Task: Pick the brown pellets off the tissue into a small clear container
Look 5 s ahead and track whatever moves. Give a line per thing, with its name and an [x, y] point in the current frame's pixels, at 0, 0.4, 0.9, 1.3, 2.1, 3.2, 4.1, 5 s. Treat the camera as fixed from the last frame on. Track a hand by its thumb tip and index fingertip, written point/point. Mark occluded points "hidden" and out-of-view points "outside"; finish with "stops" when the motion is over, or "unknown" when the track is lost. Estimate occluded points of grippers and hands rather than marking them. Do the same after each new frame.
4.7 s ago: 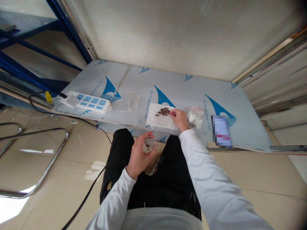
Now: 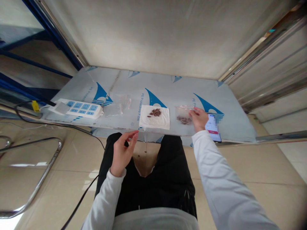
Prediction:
small clear zip bag: [124, 103] [124, 103] [124, 101] [150, 121] [152, 150] [143, 153] [140, 146] [141, 145]
left hand: [137, 136]/[138, 132] [118, 113]/[117, 109] [125, 103]/[126, 102] [152, 127]/[149, 130] [158, 155]/[157, 134] [148, 155]/[144, 142] [147, 148]/[142, 134] [147, 147]/[142, 133]
right hand: [191, 110]/[193, 108] [191, 116]/[195, 109] [175, 137]/[177, 131] [156, 131]/[156, 125] [158, 151]/[155, 151] [149, 117]/[147, 117] [161, 119]/[161, 117] [161, 116]/[161, 116]

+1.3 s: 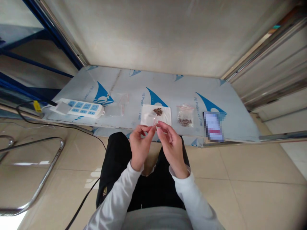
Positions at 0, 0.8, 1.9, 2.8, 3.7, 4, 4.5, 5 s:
small clear zip bag: [153, 121] [154, 150] [145, 153] [142, 146] stops
left hand: [154, 127]/[152, 131] [160, 155]/[160, 135] [150, 155]/[146, 142] [149, 148]/[144, 134] [149, 147]/[144, 134] [152, 147]/[148, 133] [152, 149]/[148, 134] [150, 148]/[145, 135]
right hand: [159, 131]/[158, 125] [160, 151]/[158, 151] [151, 116]/[148, 117] [163, 119]/[163, 117] [163, 116]/[162, 116] [154, 143]/[153, 142] [150, 147]/[149, 143] [159, 115]/[158, 114]

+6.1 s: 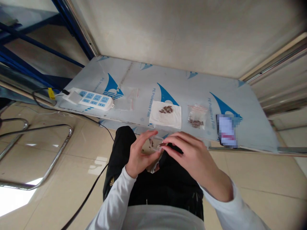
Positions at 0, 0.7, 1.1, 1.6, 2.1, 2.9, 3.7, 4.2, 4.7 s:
small clear zip bag: [153, 144] [155, 145] [153, 143] [158, 145] [161, 150] [171, 156] [169, 149] [165, 153] [171, 156]
left hand: [160, 148]/[157, 133] [159, 148]/[156, 133] [159, 146]/[156, 132] [165, 149]/[164, 134] [169, 158]/[163, 133] [162, 147]/[161, 149] [158, 146]/[159, 148] [160, 151]/[161, 151] [162, 150]/[163, 152]
right hand: [166, 147]/[163, 146] [167, 114]/[166, 112] [168, 113]/[167, 113] [167, 148]/[162, 146] [168, 152]/[165, 151] [175, 152]/[172, 149] [172, 154]/[170, 144] [165, 151]/[163, 150] [176, 153]/[177, 152]

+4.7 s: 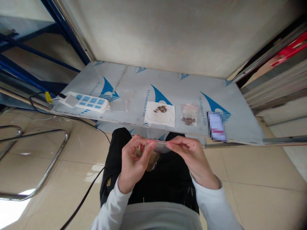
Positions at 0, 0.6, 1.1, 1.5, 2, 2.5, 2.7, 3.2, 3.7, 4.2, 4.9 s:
small clear zip bag: [161, 147] [191, 116] stops
small clear zip bag: [119, 105] [119, 105] [119, 105] [119, 108] [144, 123] [155, 140] [157, 142] [160, 153] [157, 150] [159, 156] [150, 152]
left hand: [153, 143]/[155, 145] [147, 134]/[149, 133] [134, 130]/[134, 128] [127, 110]/[124, 107] [137, 126]/[137, 123] [153, 150]/[154, 144] [157, 149]/[154, 147] [157, 153]/[156, 156] [156, 156]/[156, 156] [162, 163]/[164, 142] [155, 155]/[152, 145]
right hand: [166, 145]/[167, 145] [199, 109]/[198, 109] [201, 107]/[207, 102] [175, 141]/[176, 134] [157, 139]/[155, 135] [158, 145]/[155, 145] [159, 148]/[158, 154] [163, 151]/[160, 150] [163, 156]/[156, 153] [159, 161]/[159, 156] [168, 111]/[167, 107]

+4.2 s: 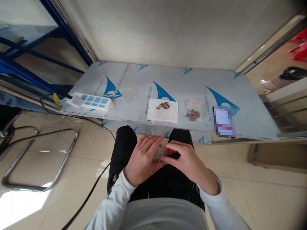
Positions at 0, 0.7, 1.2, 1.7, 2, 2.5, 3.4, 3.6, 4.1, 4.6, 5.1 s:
small clear zip bag: [160, 152] [152, 147] [149, 144] [149, 140] [154, 142] [146, 141] [146, 139] [146, 140] [145, 140] stops
left hand: [165, 159]/[165, 139] [158, 152]/[155, 141] [155, 148]/[152, 138] [158, 146]/[153, 132] [162, 147]/[160, 132] [157, 144]/[152, 131] [158, 147]/[154, 131] [159, 149]/[153, 132] [156, 148]/[151, 133] stops
right hand: [162, 157]/[161, 153] [170, 108]/[169, 104] [167, 108]/[168, 109] [165, 121]/[166, 120] [159, 145]/[161, 145] [164, 122]/[163, 122] [156, 144]/[153, 141] [153, 147]/[149, 143] [168, 110]/[168, 107] [165, 110]/[163, 109] [166, 111]/[165, 110]

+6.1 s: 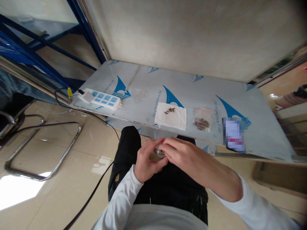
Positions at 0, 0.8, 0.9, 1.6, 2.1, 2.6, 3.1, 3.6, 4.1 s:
small clear zip bag: [158, 153] [161, 158] [163, 158] [187, 166] [189, 171] [184, 168] [185, 172] [182, 169] [194, 164]
left hand: [167, 155]/[166, 140] [171, 163]/[163, 141] [168, 162]/[161, 139] [166, 155]/[167, 155] [167, 159]/[168, 158] [168, 160]/[170, 157] [166, 157]/[167, 156] stops
right hand: [171, 154]/[159, 158] [169, 158]/[167, 157] [175, 156]/[171, 153] [179, 166]/[186, 139] [171, 164]/[170, 161] [173, 158]/[171, 158] [174, 160]/[173, 159] [177, 158]/[177, 161] [177, 161]/[175, 162]

